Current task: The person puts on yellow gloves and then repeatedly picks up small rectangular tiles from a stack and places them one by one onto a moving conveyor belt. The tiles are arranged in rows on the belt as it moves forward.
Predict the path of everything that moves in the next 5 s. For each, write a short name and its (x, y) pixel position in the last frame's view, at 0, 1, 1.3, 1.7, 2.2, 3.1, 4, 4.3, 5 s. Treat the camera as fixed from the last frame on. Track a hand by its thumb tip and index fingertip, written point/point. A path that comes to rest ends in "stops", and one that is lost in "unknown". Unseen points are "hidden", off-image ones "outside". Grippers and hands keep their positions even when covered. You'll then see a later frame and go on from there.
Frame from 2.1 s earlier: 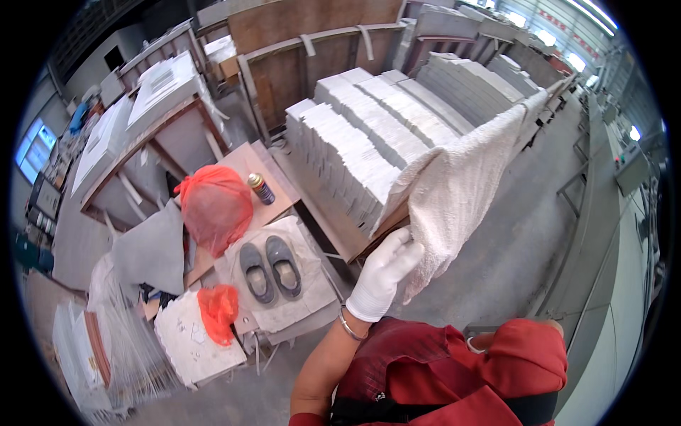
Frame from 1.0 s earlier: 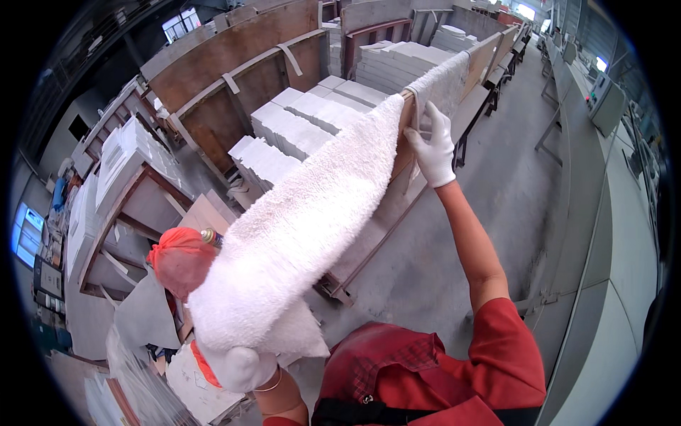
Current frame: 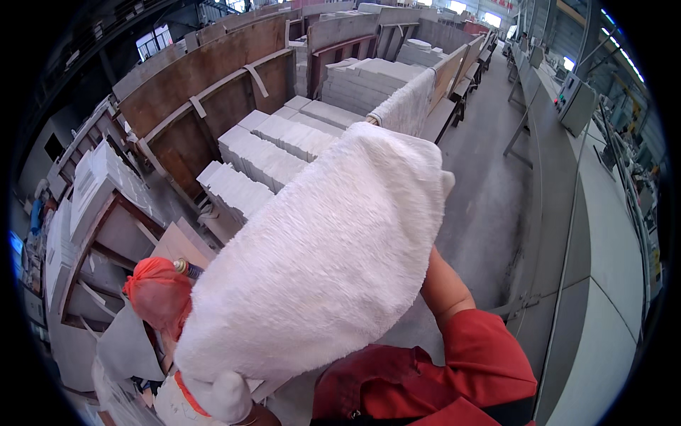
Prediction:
left hand: (206, 372)/(178, 322) (211, 425)/(214, 417) outside outside outside unknown
right hand: (383, 197)/(353, 157) (376, 289)/(376, 293) (291, 315)/(292, 319) (206, 356)/(210, 359) (155, 392)/(161, 396) unknown

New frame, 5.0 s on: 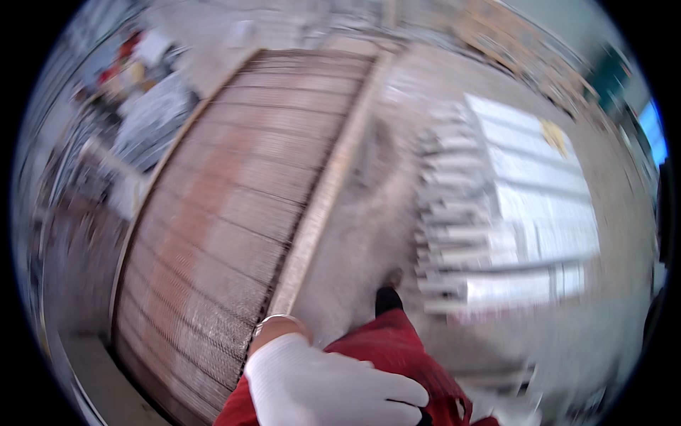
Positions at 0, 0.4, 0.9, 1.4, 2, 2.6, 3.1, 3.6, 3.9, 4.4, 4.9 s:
left hand: outside (468, 200)/(459, 201) (471, 68)/(472, 86) (456, 45)/(456, 49) (449, 25)/(449, 25) (455, 9)/(461, 12) (489, 20)/(492, 20) (506, 54)/(509, 54) (500, 65)/(502, 66) (485, 61)/(486, 63) (521, 102)/(519, 106)
right hand: (500, 325)/(481, 319) (420, 209)/(408, 218) (395, 183)/(390, 195) (410, 170)/(407, 180) (462, 175)/(460, 185) (457, 141)/(456, 151) (436, 143)/(434, 151) (417, 111)/(413, 116) (419, 102)/(416, 106) (422, 93)/(421, 97) (444, 95)/(441, 99)

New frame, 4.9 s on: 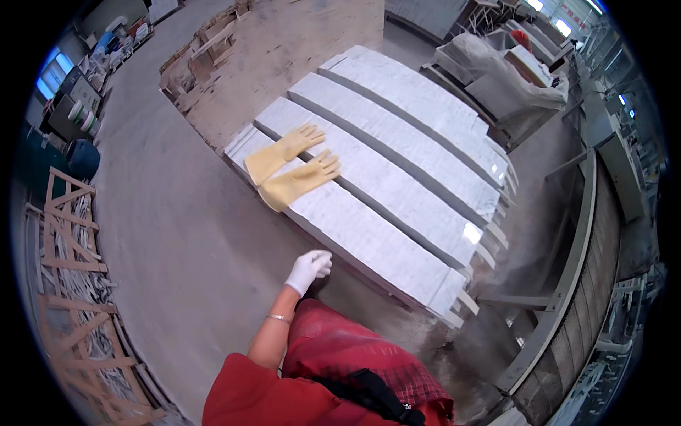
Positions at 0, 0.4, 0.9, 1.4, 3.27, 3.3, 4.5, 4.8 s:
yellow rubber glove: (298, 182) (298, 182) (300, 182) (320, 179) (340, 235) (340, 235) (354, 209) (358, 205)
left hand: (325, 254)/(328, 253) (267, 207)/(260, 209) (272, 200)/(272, 204) (308, 213)/(297, 212) (328, 241)/(340, 239) (327, 240)/(341, 238) (406, 209)/(421, 197) (406, 194)/(422, 183)
right hand: (395, 353)/(396, 351) (359, 337)/(361, 336) (348, 325)/(351, 324) (345, 283)/(348, 279) (328, 256)/(333, 251) (327, 257)/(332, 252) (293, 262)/(298, 261) (280, 261)/(285, 261)

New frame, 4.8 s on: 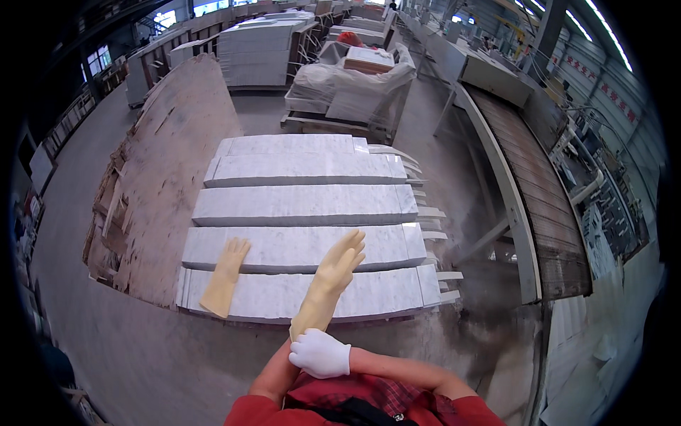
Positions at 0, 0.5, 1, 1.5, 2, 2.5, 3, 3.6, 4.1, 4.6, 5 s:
yellow rubber glove: (327, 285) (319, 306) (224, 343) (229, 337) (312, 371) (408, 414) (466, 412) (515, 373) (530, 370) (536, 372) (528, 365)
yellow rubber glove: (225, 277) (225, 277) (225, 277) (227, 277) (318, 334) (465, 385) (486, 404) (529, 382) (548, 369) (555, 359) (548, 353)
left hand: (350, 250)/(353, 232) (335, 269)/(338, 264) (211, 309)/(213, 315) (229, 310)/(237, 320) (347, 340)/(349, 351) (447, 412)/(433, 413) (477, 411)/(498, 391) (514, 392)/(533, 377) (537, 374)/(539, 372) (550, 363)/(540, 367) (544, 353)/(535, 359)
right hand: (301, 363)/(305, 360) (307, 360)/(311, 358) (357, 348)/(359, 351) (344, 369)/(348, 369) (352, 360)/(352, 348) (458, 387)/(457, 368) (485, 404)/(482, 396) (524, 379)/(519, 374) (538, 368)/(533, 364) (545, 364)/(538, 356) (539, 351)/(536, 351)

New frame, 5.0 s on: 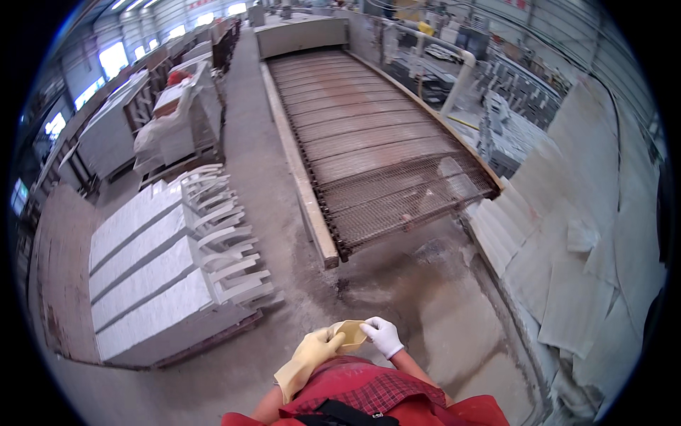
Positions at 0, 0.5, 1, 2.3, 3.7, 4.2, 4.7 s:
yellow rubber glove: (306, 359) (278, 371) (267, 374) (291, 370) (224, 350) (230, 339) (233, 338)
yellow rubber glove: (350, 334) (308, 345) (286, 342) (283, 318) (256, 304) (246, 297) (247, 293)
left hand: (343, 335)/(339, 344) (298, 339)/(299, 345) (275, 340)/(280, 350) (315, 342)/(309, 353) (207, 319)/(215, 319) (203, 312)/(215, 317) (206, 320)/(215, 319)
right hand: (360, 326)/(360, 325) (298, 337)/(296, 330) (279, 348)/(269, 325) (248, 302)/(244, 296) (219, 285)/(227, 289) (210, 290)/(221, 288) (212, 293)/(223, 291)

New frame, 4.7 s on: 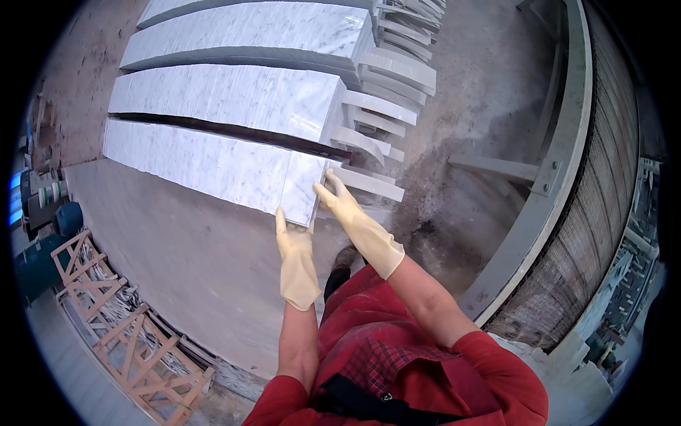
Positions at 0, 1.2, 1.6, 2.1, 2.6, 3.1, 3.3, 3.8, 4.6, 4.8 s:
yellow rubber glove: (297, 261) (298, 269) (322, 314) (305, 356) (325, 386) (393, 390) (393, 393) (373, 395) (363, 394) (365, 399)
yellow rubber glove: (360, 224) (362, 222) (397, 267) (375, 340) (414, 395) (471, 394) (484, 383) (506, 332) (518, 331) (524, 331)
stack of small white marble tiles: (303, 189) (312, 188) (343, 236) (320, 340) (362, 390) (446, 388) (437, 381) (410, 378) (396, 376) (395, 382)
small white marble tile: hidden hidden hidden hidden hidden hidden (487, 369) (517, 314) stops
small white marble tile: hidden hidden hidden hidden hidden hidden (497, 351) (523, 300) stops
small white marble tile: hidden hidden hidden hidden hidden hidden (502, 355) (528, 303) (535, 304) (538, 306)
left hand: (276, 210)/(288, 204) (291, 211)/(299, 205) (340, 268)/(335, 257) (307, 321)/(326, 303) (343, 370)/(366, 348) (426, 369)/(440, 353) (423, 370)/(434, 354) (381, 373)/(401, 355) (366, 373)/(384, 354) (368, 381)/(384, 360)
right hand: (314, 186)/(328, 174) (314, 193)/(324, 170) (349, 241)/(346, 212) (327, 345)/(319, 301) (372, 391)/(381, 364) (460, 384)/(461, 369) (493, 363)/(490, 350) (524, 307)/(518, 296) (539, 307)/(534, 297) (545, 308)/(541, 300)

